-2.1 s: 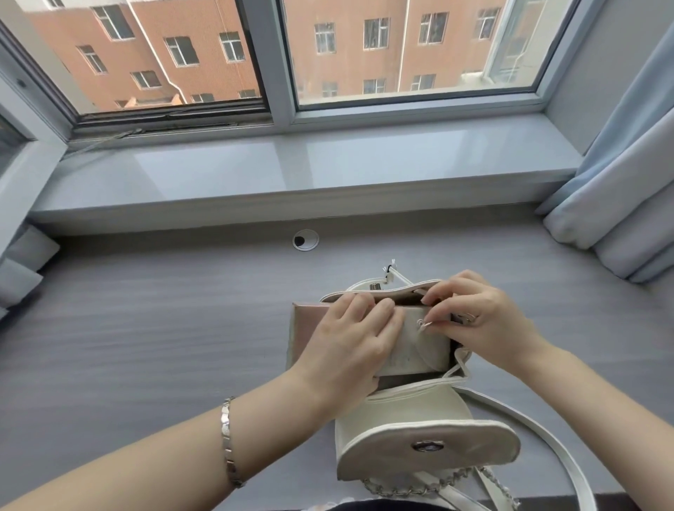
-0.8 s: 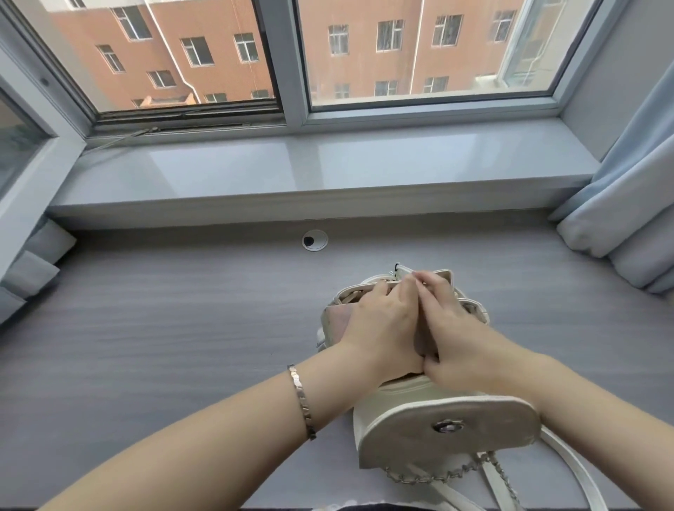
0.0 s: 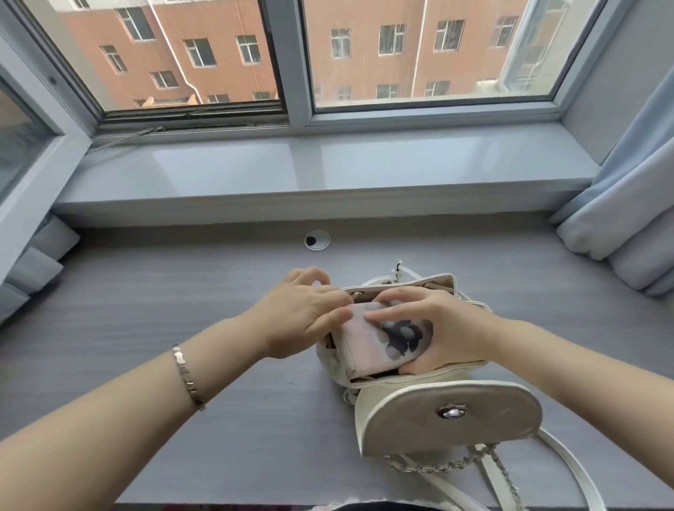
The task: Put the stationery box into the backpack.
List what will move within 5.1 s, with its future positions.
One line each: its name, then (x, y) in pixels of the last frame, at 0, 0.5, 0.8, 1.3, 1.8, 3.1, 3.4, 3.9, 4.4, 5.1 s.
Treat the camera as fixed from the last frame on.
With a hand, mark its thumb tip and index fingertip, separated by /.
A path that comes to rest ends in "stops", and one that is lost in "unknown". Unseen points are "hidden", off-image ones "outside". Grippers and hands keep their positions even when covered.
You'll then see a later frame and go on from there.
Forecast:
pink patterned stationery box: (388, 338) (383, 340) (381, 338) (383, 344) (382, 355) hidden hidden hidden hidden hidden
white quilted backpack: (417, 373) (420, 370) (420, 368) (423, 369) (422, 382) (376, 314) (380, 326) (383, 320) (392, 319) (389, 330)
left hand: (357, 316)/(350, 314) (335, 354)/(313, 349) (358, 375)/(342, 375) (350, 398)/(338, 390) (361, 380)/(338, 387) (355, 368)/(352, 345) (340, 381)/(432, 317) (350, 372)/(445, 333) (446, 362)/(427, 339) (430, 317)/(418, 315)
right hand: (396, 367)/(360, 313) (406, 359)/(361, 321) (407, 359)/(362, 318) (405, 368)/(362, 325) (382, 378)/(355, 323) (396, 308)/(407, 346) (391, 348)/(406, 375) (391, 377)/(425, 400) (382, 354)/(399, 377) (400, 344)/(392, 337)

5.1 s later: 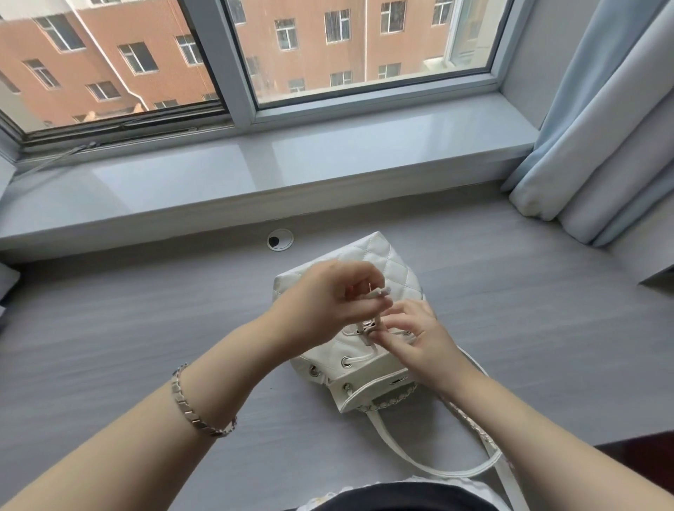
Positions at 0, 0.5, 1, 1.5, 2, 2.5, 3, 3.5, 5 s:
white quilted backpack: (353, 321) (349, 322) (345, 318) (350, 319) (349, 319) (346, 309) (346, 309) (346, 306) (349, 311)
left hand: (390, 302)/(377, 302) (381, 294)/(366, 293) (388, 309)/(382, 311) (317, 294)/(307, 278) (358, 317)/(360, 303) (358, 301)/(367, 320) (359, 330)/(360, 329) (355, 306)/(355, 310) (336, 322)/(288, 315)
right hand: (366, 333)/(360, 327) (368, 325)/(368, 325) (367, 335)/(375, 341) (364, 345)/(376, 352) (362, 343)/(381, 343) (358, 338)/(360, 331) (351, 343)/(348, 322) (360, 316)/(361, 316) (402, 393)/(446, 336)

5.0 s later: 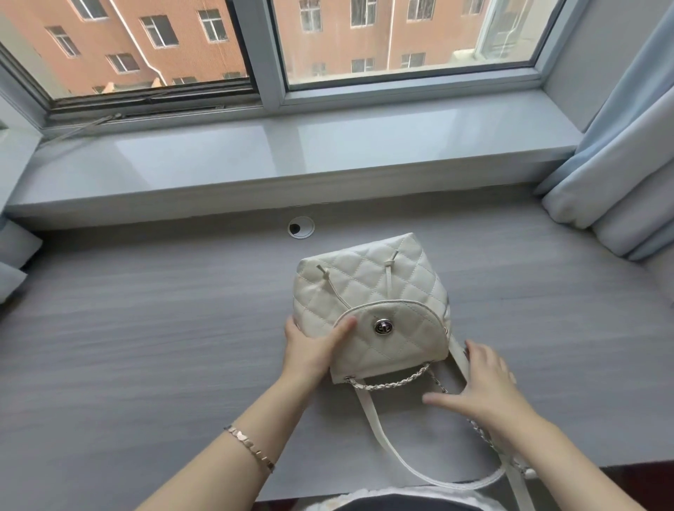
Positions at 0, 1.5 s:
white quilted backpack: (372, 307) (391, 273)
left hand: (360, 316)/(307, 305) (367, 276)/(348, 297)
right hand: (420, 394)/(467, 340) (514, 328)/(496, 299)

